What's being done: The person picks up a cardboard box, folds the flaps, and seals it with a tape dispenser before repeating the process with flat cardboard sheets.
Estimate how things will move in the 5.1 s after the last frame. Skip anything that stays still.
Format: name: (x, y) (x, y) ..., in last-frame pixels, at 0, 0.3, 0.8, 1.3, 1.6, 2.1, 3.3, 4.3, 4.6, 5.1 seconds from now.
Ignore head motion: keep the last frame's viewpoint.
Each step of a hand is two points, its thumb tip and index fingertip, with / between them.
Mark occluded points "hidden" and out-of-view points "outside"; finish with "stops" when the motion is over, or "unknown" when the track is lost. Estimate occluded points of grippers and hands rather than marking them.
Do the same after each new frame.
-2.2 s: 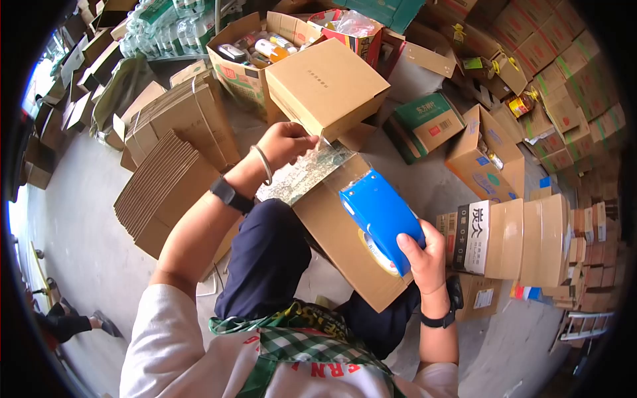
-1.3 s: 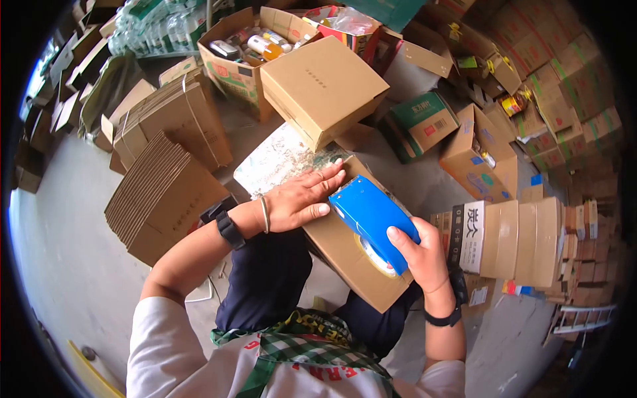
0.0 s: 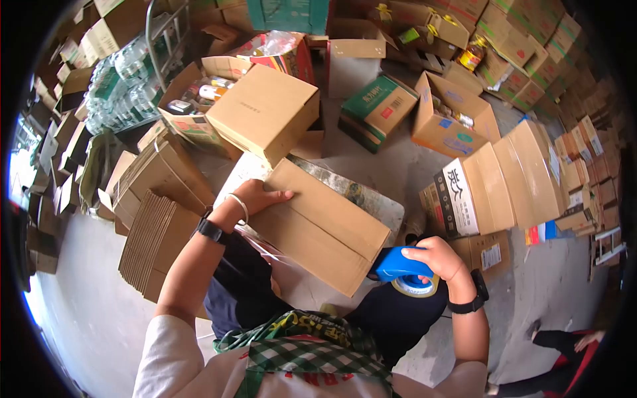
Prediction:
blue tape dispenser: (406, 269) (409, 278) (340, 131) (375, 224) (368, 225) (375, 220) (375, 220) (382, 197) (316, 220) (320, 226)
brown cardboard box: (314, 227) (326, 231) (242, 70) (215, 81) stops
brown cardboard box: (179, 259) (179, 259) (179, 259) (172, 263) (131, 245) (307, 253) (291, 200) (285, 219) (283, 221) (270, 223)
left hand: (292, 194)/(265, 198) (295, 203)/(273, 199) (190, 143)/(170, 131) (180, 248)/(164, 237) (143, 228)/(139, 227) (331, 316)/(350, 312) (271, 243)/(249, 216) (261, 183)/(274, 168) (263, 182)/(277, 165) (298, 189)/(307, 214)
right hand: (404, 252)/(413, 265) (398, 258)/(404, 252) (344, 128)/(361, 135) (370, 242)/(379, 235) (366, 234)/(378, 222) (278, 220)/(314, 170) (300, 206)/(302, 196) (385, 214)/(392, 220) (361, 227)/(357, 226) (361, 231)/(352, 226)

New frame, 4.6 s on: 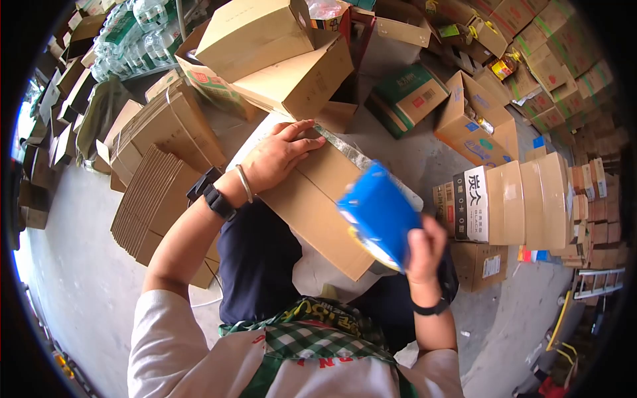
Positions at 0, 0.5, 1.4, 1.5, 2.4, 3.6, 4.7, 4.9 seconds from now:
blue tape dispenser: (381, 216) (382, 221) (330, 185) (330, 184) (415, 267) (455, 213) hidden hidden
brown cardboard box: (323, 204) (315, 207) (335, 209) (339, 209) (345, 209) (419, 115) hidden hidden
brown cardboard box: (177, 219) (177, 219) (177, 219) (177, 219) (177, 219) (177, 219) (144, 190) hidden
left hand: (304, 155)/(324, 140) (358, 176)/(358, 203) (299, 151)/(302, 153) (298, 151)/(300, 150) (354, 255)/(367, 200) (389, 59)/(361, 13) (131, 216)/(119, 196) unknown
right hand: (417, 228)/(406, 224) (414, 231)/(398, 221) (342, 184)/(358, 197) (344, 185)/(360, 199) (423, 271)/(436, 278) (472, 212)/(465, 228) (398, 204)/(409, 204) unknown

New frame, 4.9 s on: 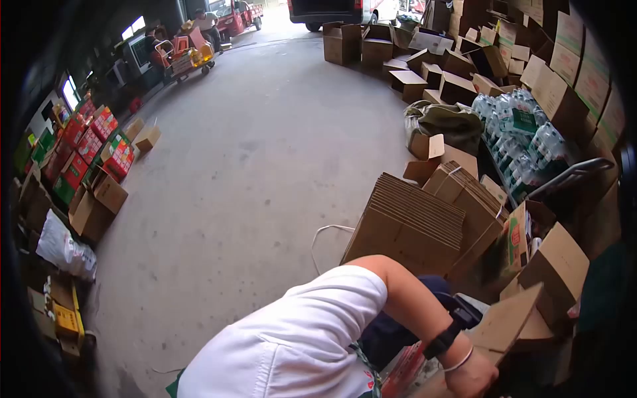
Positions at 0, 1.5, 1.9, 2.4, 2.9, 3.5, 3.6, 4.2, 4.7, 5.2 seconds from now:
blue tape dispenser: hidden hidden hidden outside outside outside outside outside (490, 397) (488, 397)
brown cardboard box: hidden (474, 394) outside outside (477, 391) (475, 395) (475, 390) (480, 392) (459, 394) outside

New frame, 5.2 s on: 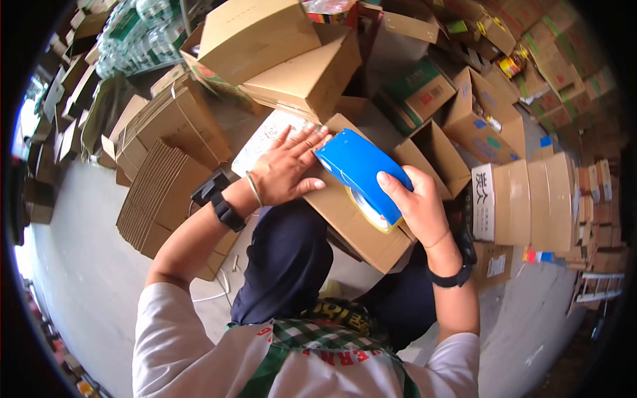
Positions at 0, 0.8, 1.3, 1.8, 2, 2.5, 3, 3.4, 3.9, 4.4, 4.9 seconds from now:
blue tape dispenser: (363, 177) (444, 276) (430, 261) (381, 273) (363, 277) (438, 200) (415, 213) (411, 219) (415, 216) (421, 212) (428, 207)
brown cardboard box: (356, 199) (355, 193) (341, 187) (331, 178) (336, 180) (403, 86) (391, 51) stops
brown cardboard box: (184, 221) (184, 221) (184, 221) (184, 221) (184, 221) (184, 221) (186, 225) (134, 209) (327, 241) (344, 218) (354, 190)
left hand: (324, 186)/(329, 137) (392, 181)/(387, 151) (400, 229)/(406, 170) (389, 204)/(401, 167) (346, 160)/(337, 109) (258, 77)/(240, 49) (174, 208)/(166, 197) (147, 180)/(141, 168) (368, 310)/(385, 305) (277, 210)/(268, 172) (317, 264)/(334, 225)
right hand: (381, 176)/(392, 191) (459, 280)/(466, 287) (446, 247)/(444, 261) (374, 249)/(403, 225) (365, 268)/(397, 237) (452, 200)/(465, 185) (401, 223)/(405, 204) (410, 203)/(419, 186) (341, 192)/(360, 154) (397, 195)/(405, 179) (344, 208)/(357, 207)

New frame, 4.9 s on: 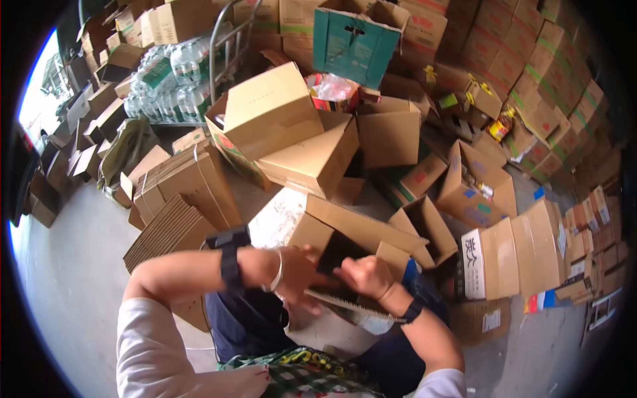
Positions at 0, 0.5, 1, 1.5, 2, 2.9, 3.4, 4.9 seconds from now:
blue tape dispenser: (411, 272) (411, 272) (410, 271) (439, 241) (377, 266) (345, 246) (344, 246) (379, 327)
brown cardboard box: (348, 257) (353, 266) (337, 262) (336, 264) (332, 267) (343, 267) stops
left hand: (315, 313)/(331, 284) (335, 268)/(329, 210) (311, 227)/(327, 215) (316, 234)/(328, 218) (332, 235)/(334, 210) (304, 216)/(299, 226) (316, 263)/(322, 218) (302, 230)/(292, 225)
right hand: (340, 271)/(351, 270) (389, 289)/(398, 270) (411, 280)/(415, 273) (459, 255)/(448, 257) (409, 269)/(394, 266) (363, 241)/(364, 252) (363, 239)/(366, 253) (378, 311)/(384, 314)

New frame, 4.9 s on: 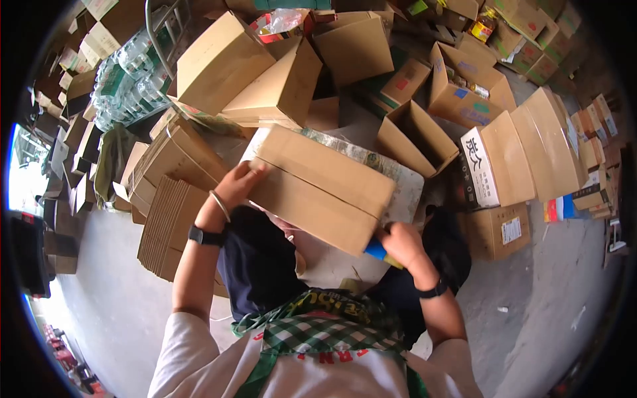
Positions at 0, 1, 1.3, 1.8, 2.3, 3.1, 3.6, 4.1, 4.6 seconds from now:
blue tape dispenser: (383, 251) (408, 194) (414, 197) (414, 197) (414, 197) (414, 197) (414, 197) (421, 157) (356, 182)
brown cardboard box: (320, 189) (428, 106) stops
brown cardboard box: (194, 244) (205, 255) (163, 219) (313, 234) (290, 203) (315, 210) (304, 186) (309, 184) (294, 185)
left hand: (265, 161)/(259, 160) (193, 235)/(186, 232) (174, 205)/(172, 191) (334, 287)/(356, 274) (255, 204)/(247, 179) (305, 207)/(293, 141) (274, 145)/(286, 126) (274, 149)/(288, 128) (275, 140)/(276, 118)
right hand: (377, 232)/(386, 235) (396, 214)/(406, 206) (387, 167)/(397, 149) (302, 175)/(318, 136) (340, 169)/(323, 141) (373, 203)/(374, 172) (364, 194)/(367, 173) (425, 166)/(422, 175) (377, 181)/(367, 180)

